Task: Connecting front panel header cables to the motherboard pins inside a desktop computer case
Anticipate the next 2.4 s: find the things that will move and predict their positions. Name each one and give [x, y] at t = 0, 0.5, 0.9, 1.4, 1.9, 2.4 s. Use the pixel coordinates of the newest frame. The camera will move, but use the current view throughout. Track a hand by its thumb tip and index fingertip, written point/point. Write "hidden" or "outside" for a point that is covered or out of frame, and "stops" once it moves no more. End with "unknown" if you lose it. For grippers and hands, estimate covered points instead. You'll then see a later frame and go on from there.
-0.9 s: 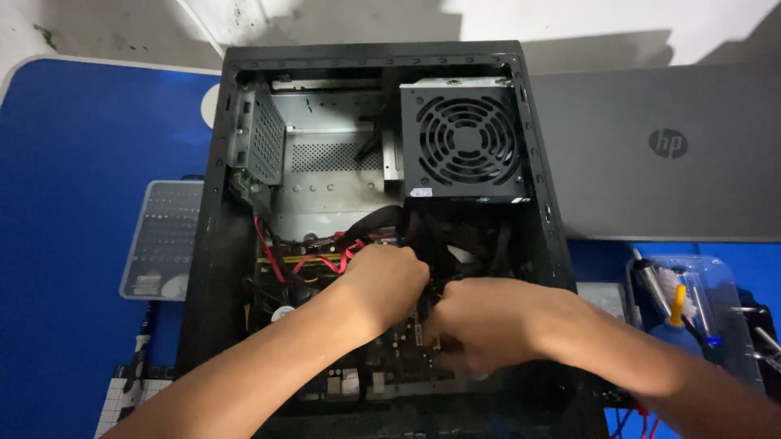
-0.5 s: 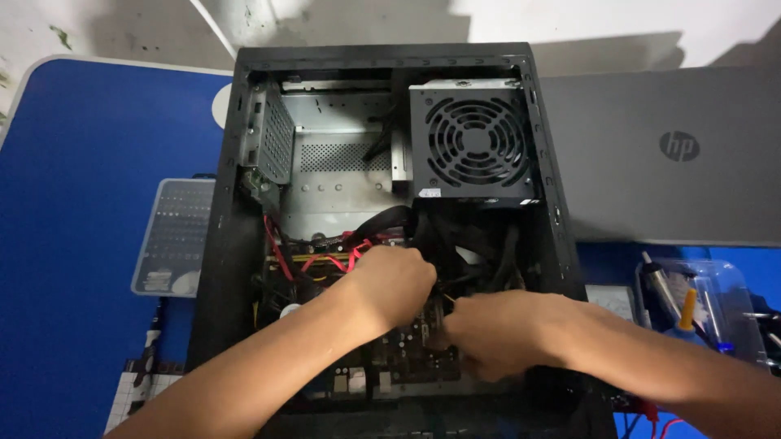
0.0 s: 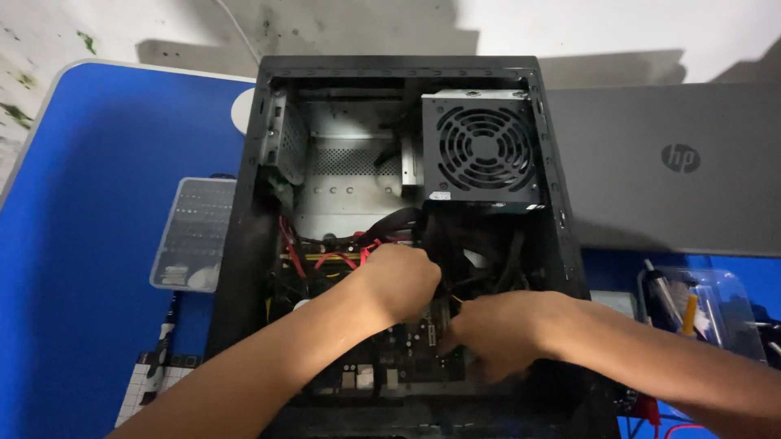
black front panel header cable: [439, 296] [437, 296] [420, 297] [329, 296] [348, 238] [337, 223]
left hand: [405, 290]/[406, 301] [410, 309]/[412, 302] [404, 294]/[396, 299] [348, 309]/[343, 307] [380, 255]/[378, 253] [339, 230]/[340, 229]
right hand: [484, 362]/[434, 366] [477, 369]/[440, 377] [427, 340]/[426, 343] [287, 302]/[249, 295] [322, 211]/[319, 207] [338, 219]/[337, 216]

